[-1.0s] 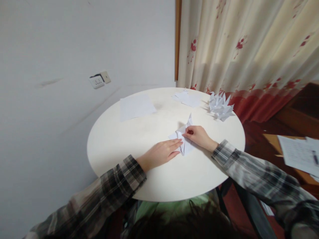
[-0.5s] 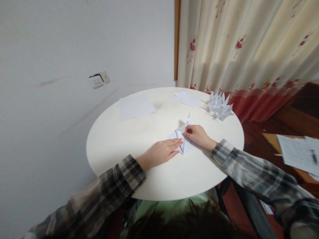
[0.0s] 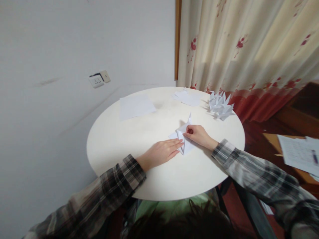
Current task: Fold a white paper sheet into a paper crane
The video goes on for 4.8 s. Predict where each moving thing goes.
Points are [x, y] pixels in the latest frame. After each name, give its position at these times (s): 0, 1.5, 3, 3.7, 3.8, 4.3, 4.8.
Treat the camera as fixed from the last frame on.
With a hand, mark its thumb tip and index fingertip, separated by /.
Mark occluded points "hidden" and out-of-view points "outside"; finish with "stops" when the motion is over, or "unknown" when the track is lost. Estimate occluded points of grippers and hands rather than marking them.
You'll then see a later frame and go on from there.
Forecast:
partly folded white paper crane: [182, 139] [182, 139] [189, 133] [185, 133] stops

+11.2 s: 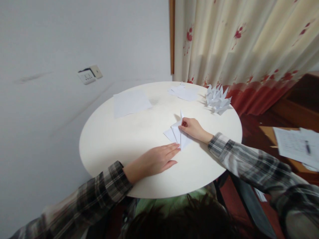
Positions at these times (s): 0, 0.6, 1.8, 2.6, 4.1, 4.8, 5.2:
partly folded white paper crane: [178, 134] [178, 134] [178, 134] [178, 134] [179, 138] [179, 142] [179, 142]
right hand: [180, 126]/[182, 127] [180, 127]/[181, 127] [180, 126]/[181, 127] [180, 126]/[181, 127] [179, 129]/[181, 130] [177, 132]/[179, 133] [178, 133]/[179, 134]

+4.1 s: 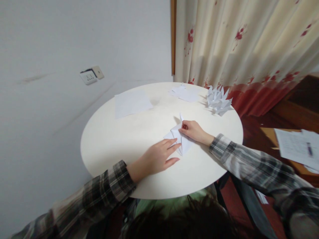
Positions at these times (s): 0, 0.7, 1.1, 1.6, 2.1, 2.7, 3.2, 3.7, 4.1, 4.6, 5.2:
partly folded white paper crane: [180, 138] [180, 143] [180, 143] [181, 143] [182, 144] [181, 144] [180, 141] [179, 141] [180, 142] [181, 145] [181, 145]
left hand: [178, 160]/[181, 146] [176, 165]/[180, 151] [177, 165]/[181, 151] [177, 163]/[181, 151] [174, 160]/[179, 146] [176, 162]/[178, 146] [179, 171]/[182, 156] [179, 175]/[184, 161] [177, 169]/[183, 155] [172, 156]/[178, 146] [169, 153]/[174, 144]

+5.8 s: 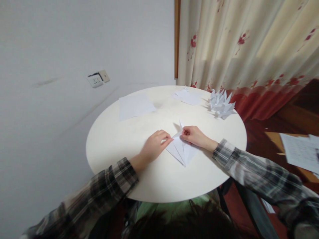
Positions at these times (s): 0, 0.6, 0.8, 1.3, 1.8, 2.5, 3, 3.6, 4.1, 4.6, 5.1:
partly folded white paper crane: [181, 147] [181, 149] [182, 148] [183, 148] [183, 148] [182, 148] [178, 157] stops
left hand: [172, 139]/[171, 141] [178, 141]/[176, 132] [178, 140]/[177, 131] [180, 141]/[177, 133] [179, 143]/[177, 134] [178, 141]/[176, 132] [175, 150]/[178, 141] [173, 154]/[179, 150] [174, 152]/[179, 149] [175, 152]/[179, 150] [172, 153]/[179, 150]
right hand: [181, 137]/[183, 138] [174, 130]/[182, 139] [176, 129]/[182, 138] [176, 126]/[182, 136] [177, 125]/[182, 134] [176, 132]/[183, 134] [177, 141]/[182, 143] [177, 137]/[179, 139] [173, 129]/[180, 138] [177, 129]/[179, 135] [174, 132]/[180, 137]

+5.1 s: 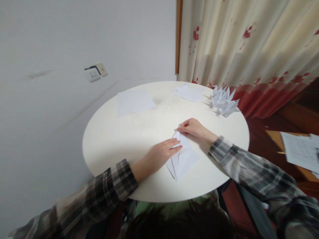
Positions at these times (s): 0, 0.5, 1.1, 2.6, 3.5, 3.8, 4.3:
left hand: [174, 151]/[181, 148] [174, 151]/[182, 147] [175, 151]/[182, 147] [176, 152]/[183, 148] [176, 149]/[179, 146] [177, 148]/[178, 146] [171, 148]/[174, 143]
right hand: [177, 129]/[183, 135] [178, 133]/[181, 135] [180, 133]/[182, 135] [184, 138]/[176, 136] [188, 146]/[177, 142] [188, 148]/[178, 146] [192, 149]/[182, 146]

